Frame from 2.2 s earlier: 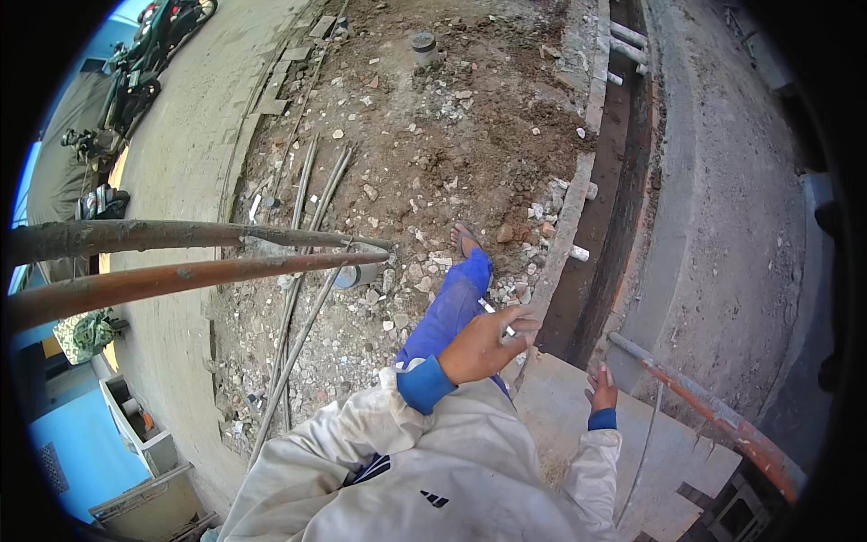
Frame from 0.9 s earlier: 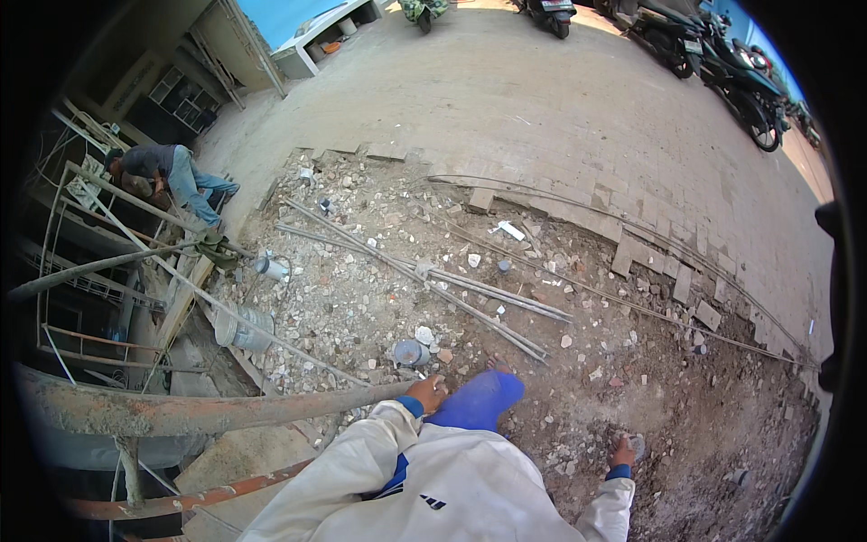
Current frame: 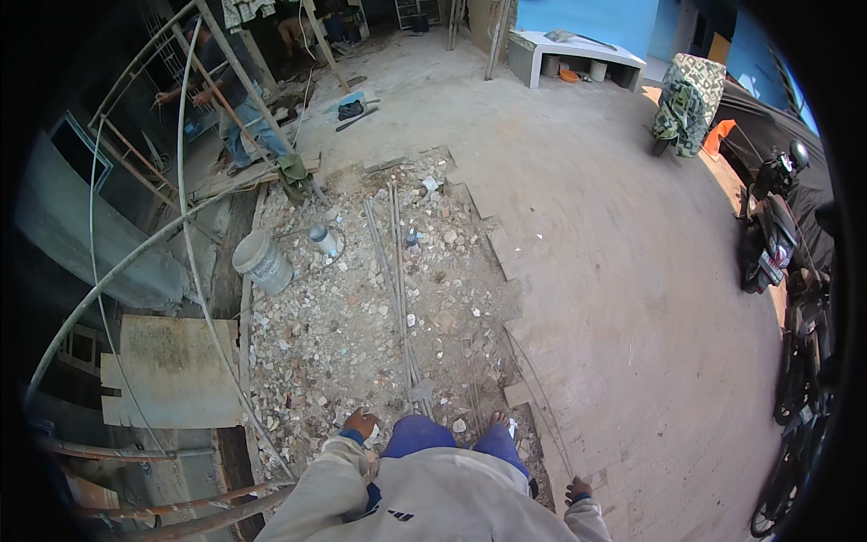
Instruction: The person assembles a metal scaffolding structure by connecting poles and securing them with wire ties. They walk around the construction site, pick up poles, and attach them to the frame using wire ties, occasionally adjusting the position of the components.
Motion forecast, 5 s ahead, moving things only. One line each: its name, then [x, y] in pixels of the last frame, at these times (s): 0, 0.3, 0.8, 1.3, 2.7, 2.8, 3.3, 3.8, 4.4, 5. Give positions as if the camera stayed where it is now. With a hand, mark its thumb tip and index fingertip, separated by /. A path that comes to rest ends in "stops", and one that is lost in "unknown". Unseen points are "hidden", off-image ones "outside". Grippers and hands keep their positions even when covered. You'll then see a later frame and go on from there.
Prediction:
bundle of dark tie wire: [356, 119] [356, 119] [356, 119] [356, 119] [356, 119] [356, 119] [357, 122] [336, 85] [335, 46] [344, 24]
left hand: [376, 415]/[366, 410] [384, 398]/[372, 402] [392, 209]/[387, 216] [415, 150]/[405, 158] [362, 107]/[359, 116] [364, 106]/[361, 113] [375, 100]/[376, 108] [331, 93]/[343, 97] [330, 47]/[335, 49] [344, 22]/[341, 27]
right hand: [575, 476]/[571, 482] [595, 287]/[595, 290] [535, 272]/[534, 284] [526, 169]/[526, 177] [358, 124]/[364, 127] [351, 133]/[354, 135] [351, 131]/[352, 130] [341, 73]/[341, 78] [345, 36]/[345, 38] [361, 13]/[358, 14]

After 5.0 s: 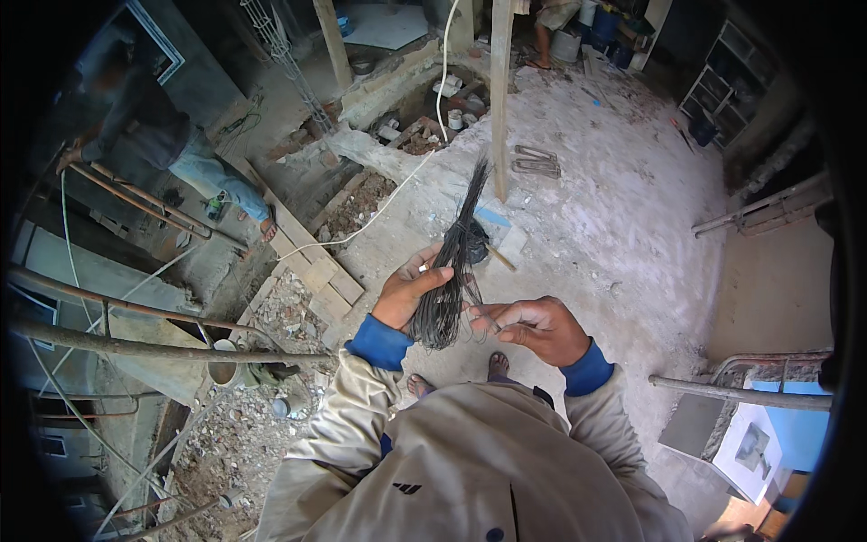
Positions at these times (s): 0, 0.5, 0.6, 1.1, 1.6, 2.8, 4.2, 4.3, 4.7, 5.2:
white cigarette: hidden hidden hidden hidden hidden [465, 285] outside outside outside outside
bundle of dark tie wire: [451, 267] [476, 287] [471, 294] [440, 315] [425, 307] [407, 296] hidden hidden hidden hidden
thin strand of tie wire: [474, 301] [499, 306] [495, 308] [454, 321] [441, 315] [564, 278] outside outside outside outside
left hand: [448, 269]/[449, 247] [468, 284]/[478, 273] [463, 294]/[471, 281] [434, 320]/[437, 302] [428, 308]/[431, 304] [502, 296]/[487, 270] outside outside outside outside
right hand: [499, 336]/[491, 326] [519, 330]/[515, 325] [516, 331]/[510, 327] [479, 326]/[469, 331] [443, 325]/[451, 323] [568, 276]/[578, 298] outside outside outside outside

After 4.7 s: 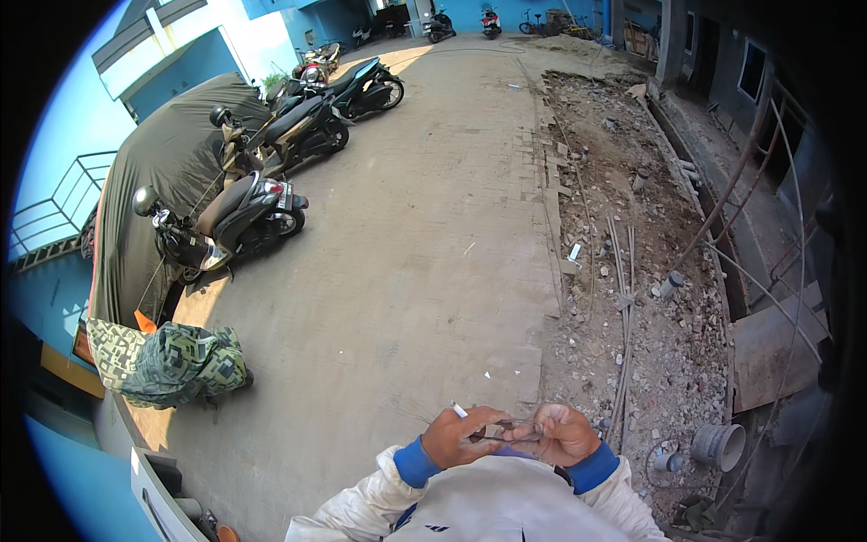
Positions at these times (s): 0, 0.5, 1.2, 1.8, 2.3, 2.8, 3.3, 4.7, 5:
white cigarette: [459, 411] [489, 226] [529, 130] [558, 110] [594, 97] [627, 84] [676, 111] [747, 157] [755, 168]
thin strand of tie wire: [505, 436] [523, 244] [546, 141] [570, 117] [602, 100] [632, 88] [681, 114] [747, 160] [755, 169]
left hand: [500, 446]/[509, 419] [520, 254]/[527, 226] [546, 147]/[551, 134] [576, 120]/[572, 121] [605, 101]/[605, 105] [635, 90]/[634, 93] [678, 118]/[678, 119] [747, 161]/[747, 163] [755, 170]/[754, 171]
right hand: [550, 420]/[541, 429] [556, 236]/[548, 240] [620, 136]/[615, 139] [630, 126]/[631, 130] [592, 103]/[595, 104] [619, 118]/[621, 119] [685, 112]/[684, 113] [744, 159]/[744, 162] [752, 166]/[750, 167]

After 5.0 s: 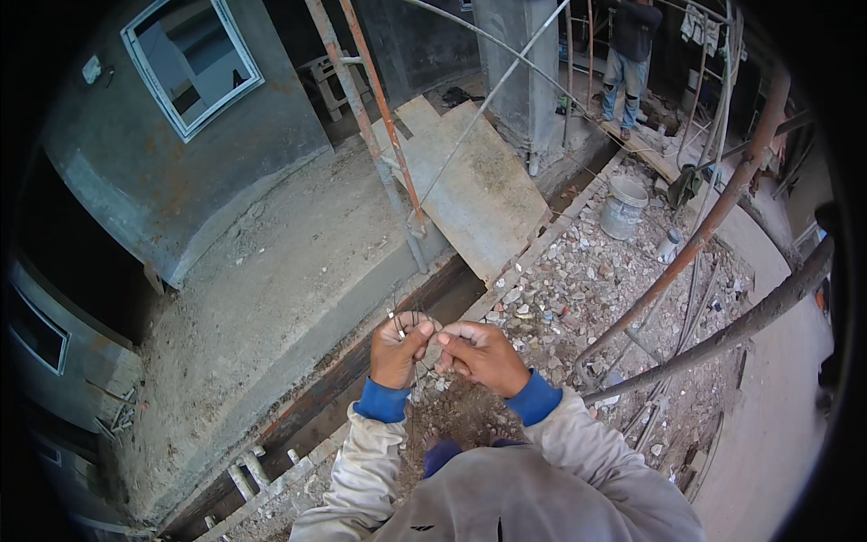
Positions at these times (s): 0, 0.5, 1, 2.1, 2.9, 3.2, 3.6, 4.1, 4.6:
white cigarette: [396, 322] hidden hidden [607, 409] hidden hidden hidden hidden hidden
thin strand of tie wire: [423, 320] [410, 283] [467, 345] [636, 431] [551, 407] [540, 395] [561, 368] [604, 361] [625, 341]
left hand: [428, 323]/[427, 323] [391, 244]/[393, 247] [454, 248]/[455, 249] [611, 439]/[620, 423] [549, 347]/[551, 347] [512, 303]/[516, 298] [538, 251]/[536, 255] [595, 229]/[599, 234] [612, 229]/[613, 229]
right hand: [442, 337]/[435, 348] [421, 303]/[421, 305] [468, 444]/[474, 438] [661, 441]/[650, 452] [565, 467]/[555, 470] [550, 470]/[542, 468] [570, 462]/[547, 468] [592, 473]/[574, 461] [614, 447]/[606, 443]

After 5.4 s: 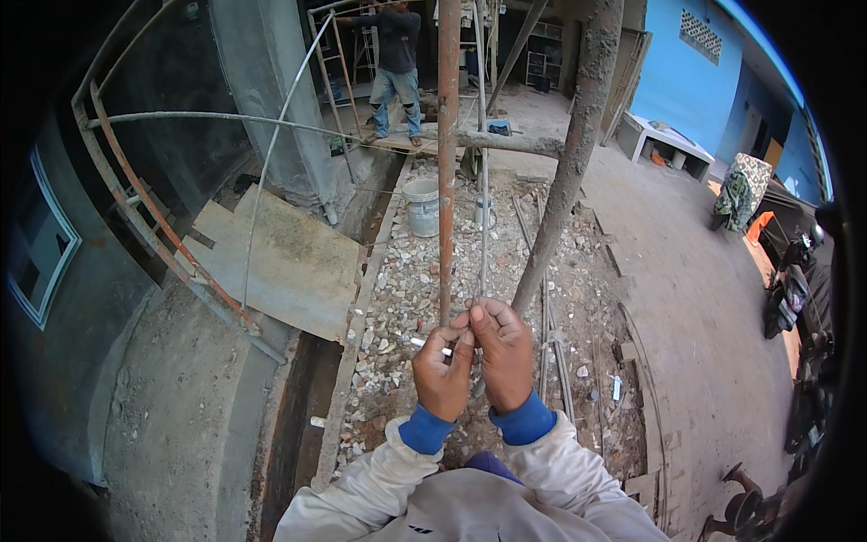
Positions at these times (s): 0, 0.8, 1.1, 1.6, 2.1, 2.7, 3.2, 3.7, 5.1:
white cigarette: [425, 346] [425, 356] [429, 333] [528, 255] outside hidden hidden outside hidden
thin strand of tie wire: [465, 314] [454, 353] [463, 348] [563, 305] [613, 18] outside outside outside outside
left hand: [471, 335]/[467, 327] [453, 353]/[462, 358] [447, 314]/[446, 320] [544, 235]/[534, 241] outside outside outside outside outside
right hand: [478, 309]/[470, 304] [468, 362]/[454, 373] [468, 377]/[461, 378] [568, 325]/[555, 320] [630, 22]/[621, 18] outside outside outside outside

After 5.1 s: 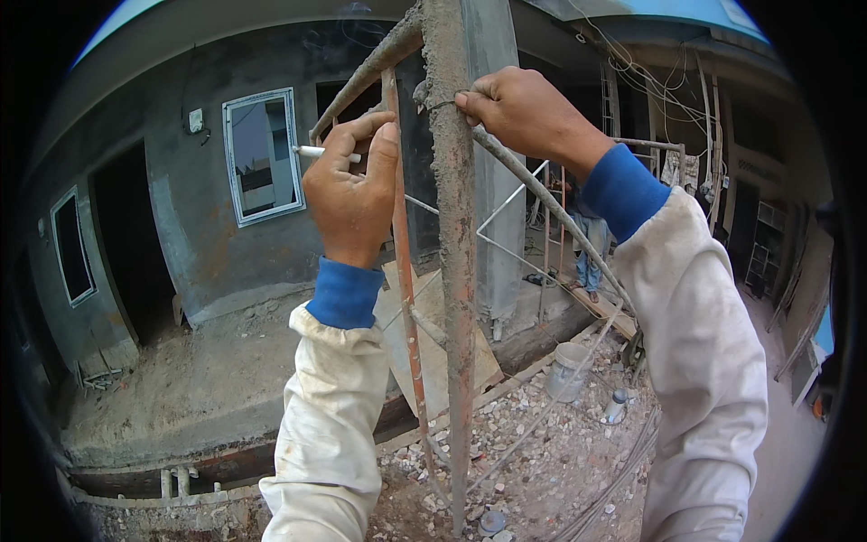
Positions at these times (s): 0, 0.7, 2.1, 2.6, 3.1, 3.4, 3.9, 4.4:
white cigarette: [320, 153] [337, 480] hidden [323, 489] outside outside outside outside
thin strand of tie wire: [444, 102] [456, 103] [488, 101] hidden hidden hidden hidden hidden
left hand: [387, 134]/[389, 124] [354, 464]/[350, 458] [370, 470]/[370, 466] [340, 487]/[341, 482] outside outside outside outside
right hand: [472, 105]/[476, 119] [500, 104]/[483, 85] [509, 97]/[517, 96] unknown

